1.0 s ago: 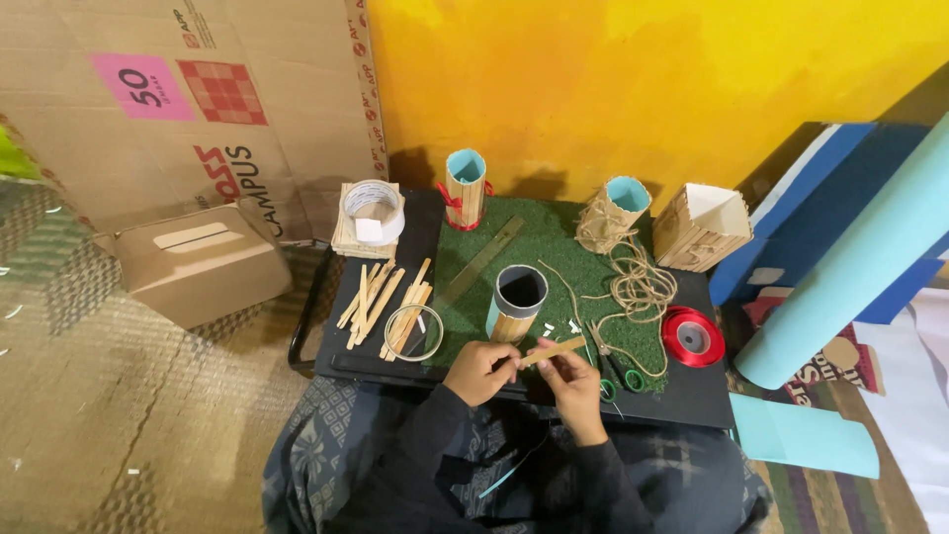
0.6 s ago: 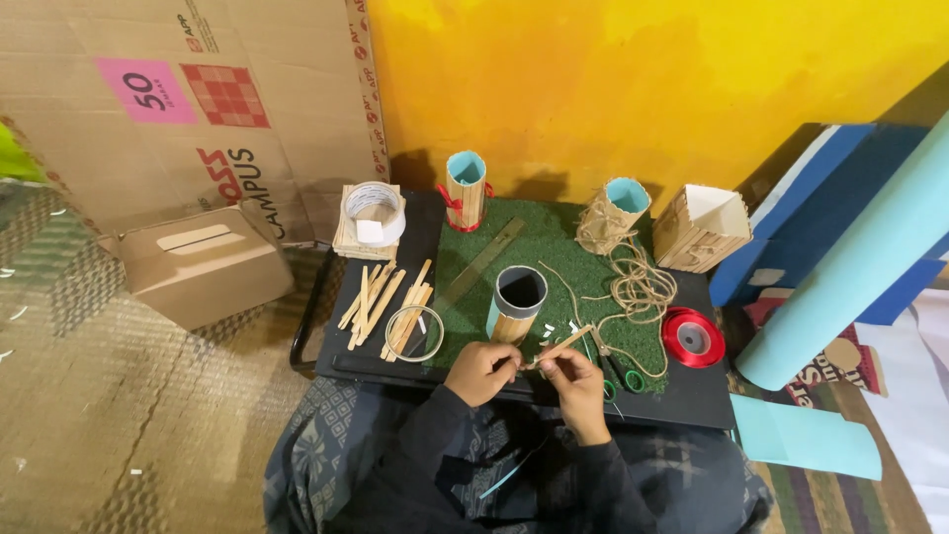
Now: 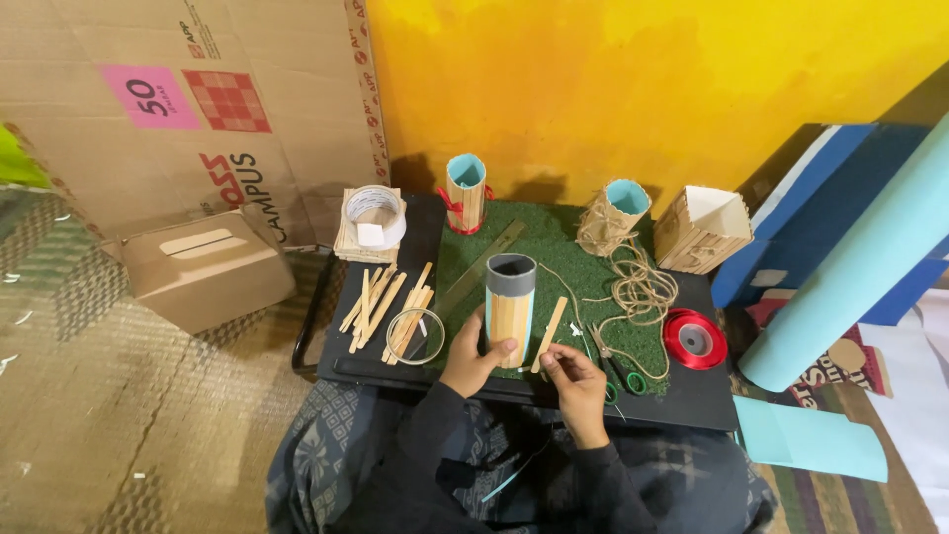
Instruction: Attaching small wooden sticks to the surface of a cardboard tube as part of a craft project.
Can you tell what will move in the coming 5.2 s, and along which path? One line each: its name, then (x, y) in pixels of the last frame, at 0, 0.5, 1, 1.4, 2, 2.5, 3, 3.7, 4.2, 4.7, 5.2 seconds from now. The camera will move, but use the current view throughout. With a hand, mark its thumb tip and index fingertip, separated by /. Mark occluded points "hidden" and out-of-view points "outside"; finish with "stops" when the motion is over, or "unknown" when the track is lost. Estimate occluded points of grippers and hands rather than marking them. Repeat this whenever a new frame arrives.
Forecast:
gray and blue tube clad in wooden sticks: (510, 310) (515, 317) (519, 320) (520, 318) (521, 318) (522, 318) (524, 322) (533, 345) (545, 351) stops
flat wooden craft stick: (549, 334) (535, 340) (533, 339) (534, 337) (534, 337) (534, 338) (528, 341) hidden hidden hidden hidden
left hand: (517, 340)/(493, 299) (517, 348)/(502, 310) (519, 348)/(501, 308) (520, 347)/(502, 307) (520, 348)/(502, 307) (520, 348)/(504, 309) (512, 346)/(507, 314) (521, 365)/(523, 338) (533, 373)/(530, 342) stops
right hand: (541, 357)/(547, 347) (529, 362)/(536, 355) (526, 360)/(532, 354) (524, 361)/(532, 354) (526, 361)/(531, 356) (525, 362)/(531, 357) (520, 369)/(531, 364) (558, 353)/(564, 325) (547, 352)/(553, 348) (544, 350)/(550, 348) (568, 335)/(554, 343)

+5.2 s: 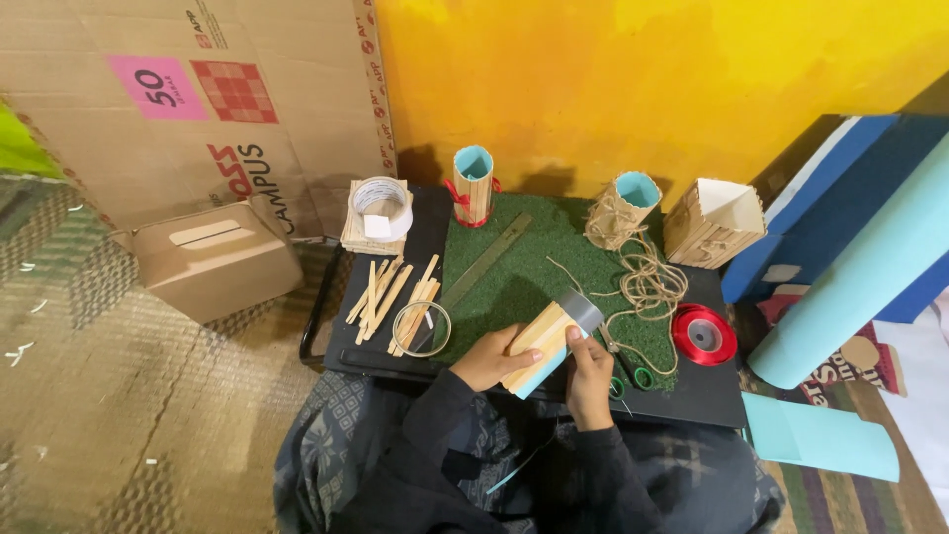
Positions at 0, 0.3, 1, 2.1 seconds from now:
gray and blue tube clad in wooden sticks: (549, 341) (530, 318) (525, 315) (505, 317)
left hand: (539, 360)/(539, 339) (520, 332)/(521, 319) (527, 337)/(517, 315) (517, 330)/(503, 311)
right hand: (574, 328)/(559, 335) (520, 359)/(556, 311) (508, 374)/(544, 317) (501, 383)/(527, 323)

